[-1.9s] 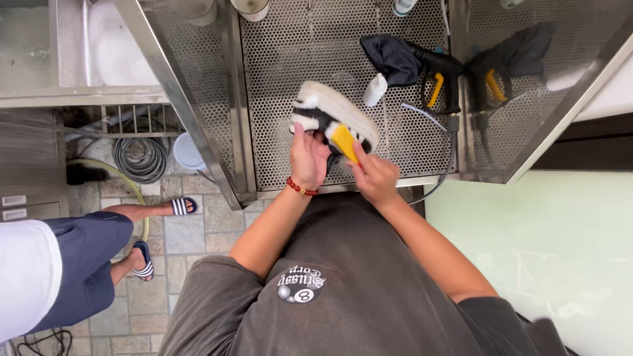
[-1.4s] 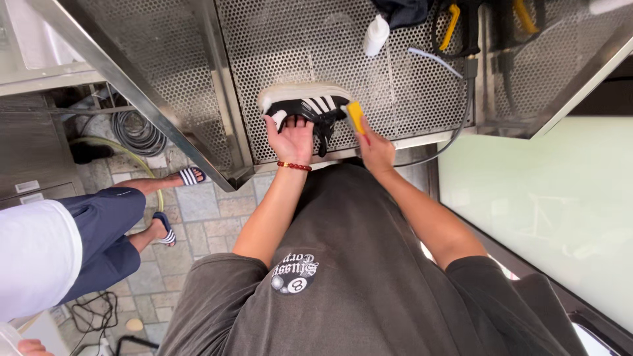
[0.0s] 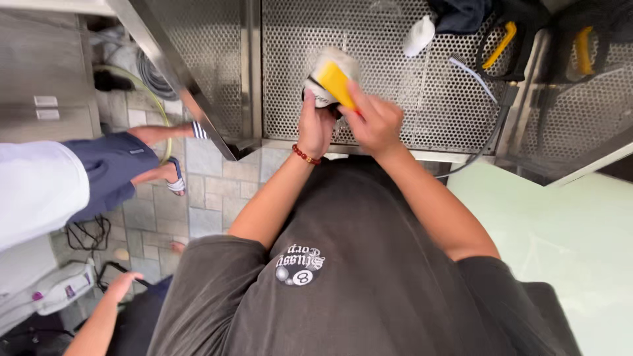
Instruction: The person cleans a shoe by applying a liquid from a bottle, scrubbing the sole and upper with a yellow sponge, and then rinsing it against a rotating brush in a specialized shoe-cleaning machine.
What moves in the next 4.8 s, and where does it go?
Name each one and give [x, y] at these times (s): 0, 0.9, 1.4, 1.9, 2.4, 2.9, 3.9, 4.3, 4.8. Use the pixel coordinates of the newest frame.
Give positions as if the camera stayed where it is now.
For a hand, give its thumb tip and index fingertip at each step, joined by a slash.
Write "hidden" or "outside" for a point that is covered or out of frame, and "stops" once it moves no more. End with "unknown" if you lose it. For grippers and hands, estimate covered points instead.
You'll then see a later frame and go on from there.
black sneaker with white stripes: [331, 79] [320, 72] [316, 71] [319, 80] [349, 99] [339, 114] [305, 130] [311, 117] [346, 86]
yellow brush with red handle: [339, 86] [347, 99] [336, 76] [362, 106] [347, 78] [360, 108] [323, 103] [316, 118] [354, 66]
left hand: [307, 88]/[330, 74] [293, 82]/[313, 71] [299, 94]/[321, 81] [297, 97]/[317, 87] [344, 103]/[360, 96] [344, 123]/[347, 123] [284, 134]/[294, 133] [284, 115]/[299, 116] [343, 74]/[356, 76]
right hand: [350, 118]/[361, 94] [344, 110]/[352, 84] [338, 110]/[349, 87] [358, 122]/[366, 102] [357, 112]/[360, 83] [365, 130]/[370, 110] [326, 129]/[323, 109] [331, 133]/[331, 108] [361, 101]/[371, 68]

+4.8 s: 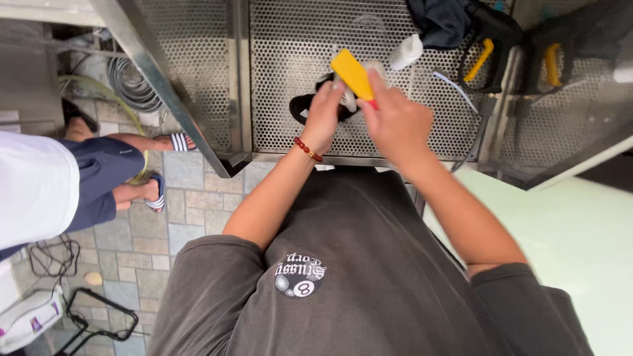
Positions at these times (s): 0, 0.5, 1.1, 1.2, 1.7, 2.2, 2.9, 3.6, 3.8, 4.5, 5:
black sneaker with white stripes: [342, 95] [322, 80] [303, 83] [301, 86] [308, 86] [305, 96] [339, 88] [335, 120] [352, 133] [311, 140] [313, 132]
yellow brush with red handle: [354, 77] [340, 105] [324, 101] [341, 113] [313, 92] [352, 115] [354, 105] [353, 130] [352, 112] [324, 104] [335, 98]
left hand: [340, 83]/[351, 85] [299, 81]/[312, 68] [270, 91]/[286, 86] [263, 91]/[284, 89] [281, 102]/[302, 93] [279, 114]/[297, 102] [333, 107]/[345, 91] [337, 114]/[351, 110] [356, 146]/[351, 139] [293, 158]/[294, 156] [288, 150]/[289, 148]
right hand: [361, 111]/[371, 80] [337, 114]/[352, 85] [325, 124]/[335, 102] [336, 127]/[347, 104] [319, 122]/[328, 101] [348, 128]/[357, 112] [364, 123]/[368, 95] [354, 147]/[358, 117] [360, 127]/[366, 108] [330, 122]/[333, 105] [334, 122]/[336, 103]

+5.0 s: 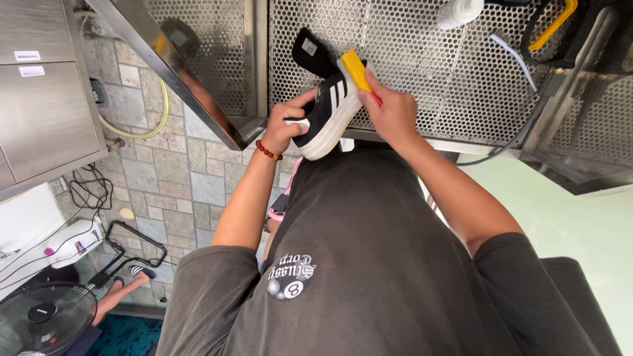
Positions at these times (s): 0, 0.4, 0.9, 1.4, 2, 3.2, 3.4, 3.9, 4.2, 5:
black sneaker with white stripes: [329, 111] [328, 114] [329, 117] [339, 114] [337, 67] [340, 58] [332, 54] [314, 79] [306, 78] [332, 87]
yellow brush with red handle: [358, 73] [342, 102] [336, 113] [395, 76] [379, 50] [343, 4] outside [412, 56] [407, 71] [417, 134]
left hand: [299, 131]/[301, 127] [302, 98]/[320, 101] [310, 96]/[329, 95] [301, 119]/[299, 124] [320, 87]/[333, 76] [341, 69]/[346, 60] [343, 87]/[350, 70] [369, 128]/[376, 83] [361, 127]/[372, 97] [377, 135]/[376, 125]
right hand: [354, 102]/[358, 79] [358, 111]/[351, 85] [352, 97]/[361, 101] [413, 71]/[417, 95] [379, 70]/[388, 55] [350, 22]/outside [395, 7]/outside [403, 97]/[436, 55] [411, 99]/[433, 60] [409, 155]/[429, 122]

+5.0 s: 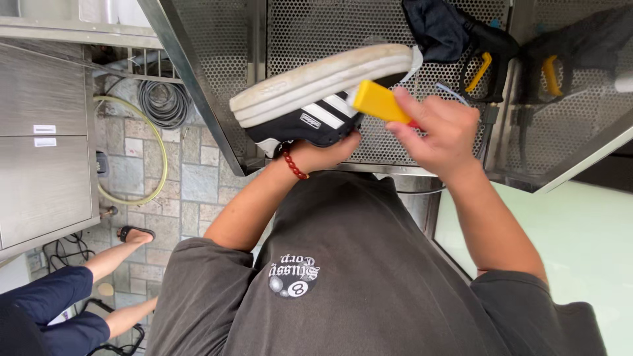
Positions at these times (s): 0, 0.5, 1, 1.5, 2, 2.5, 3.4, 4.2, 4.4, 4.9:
black sneaker with white stripes: [318, 99] [333, 82] [312, 79] [332, 86] [328, 106] [327, 115] [329, 106] [334, 102] stops
yellow brush with red handle: [382, 104] [355, 114] [388, 78] [395, 50] [347, 99] [345, 79] [348, 114] [359, 72] [375, 106] [337, 118]
left hand: [356, 135]/[355, 126] [361, 126]/[369, 112] [353, 116]/[349, 117] [345, 116]/[350, 82] [331, 109]/[337, 101] [327, 112]/[336, 111] [321, 107]/[330, 101] [326, 108]/[331, 106] [341, 155]/[334, 127] [339, 139]/[328, 106]
right hand: [380, 125]/[388, 90] [372, 127]/[375, 101] [389, 103]/[408, 70] [393, 75]/[417, 44] [349, 117]/[357, 97] [348, 92]/[355, 76] [354, 118]/[365, 99] [360, 87]/[368, 71] [377, 114]/[383, 99] [341, 135]/[345, 114]

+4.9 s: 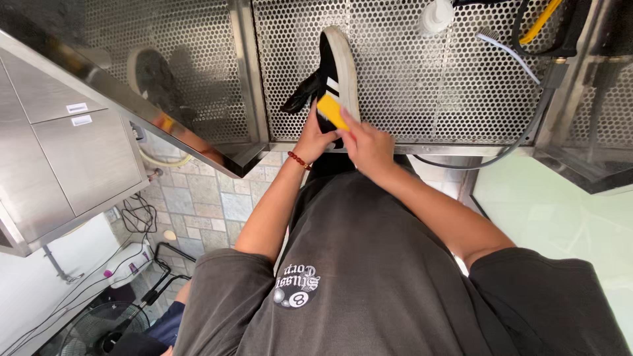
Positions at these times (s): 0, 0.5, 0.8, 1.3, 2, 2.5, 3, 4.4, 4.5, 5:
black sneaker with white stripes: [334, 81] [343, 74] [350, 79] [350, 91] [349, 86] [356, 95] [362, 95] [417, 178] [425, 184] [418, 198]
yellow brush with red handle: [333, 113] [342, 106] [356, 78] [354, 36] [385, 115] [357, 63] [366, 21] [420, 191] [419, 185] [405, 225]
left hand: [341, 131]/[327, 92] [355, 132]/[350, 97] [359, 134]/[355, 93] [354, 135]/[365, 90] [350, 112]/[352, 96] [337, 95]/[362, 96] [336, 87]/[356, 83] [402, 178]/[428, 167] [407, 191]/[431, 172] [396, 188]/[429, 170]
right hand: [341, 133]/[343, 108] [342, 123]/[351, 98] [359, 107]/[370, 84] [354, 61]/[368, 36] [386, 136]/[397, 113] [360, 89]/[368, 65] [370, 44]/[379, 18] [397, 202]/[428, 200] [400, 198]/[429, 190] [384, 231]/[409, 232]

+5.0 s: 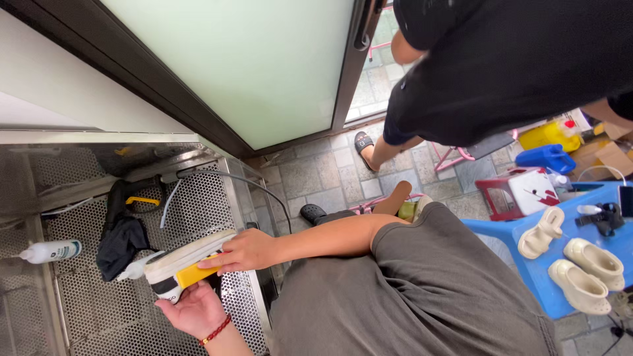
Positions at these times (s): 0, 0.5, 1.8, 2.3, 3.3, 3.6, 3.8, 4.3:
black sneaker with white stripes: [188, 264] [168, 292] [219, 260] [235, 260] [166, 316] [172, 326] [177, 348] outside
yellow brush with red handle: [198, 272] [176, 348] outside [293, 339] [212, 337] [215, 283] [199, 286] [162, 293]
left hand: [155, 298]/[164, 268] [157, 328]/[153, 307] [195, 298]/[197, 278] [175, 300]/[192, 265] outside/[122, 338] outside/[146, 349] outside outside
right hand: [222, 276]/[199, 269] [233, 285]/[218, 273] [254, 294]/[242, 283] [296, 275]/[293, 269] [258, 280]/[247, 267] [253, 256]/[248, 242] [235, 259]/[232, 252] [156, 267]/[111, 251]

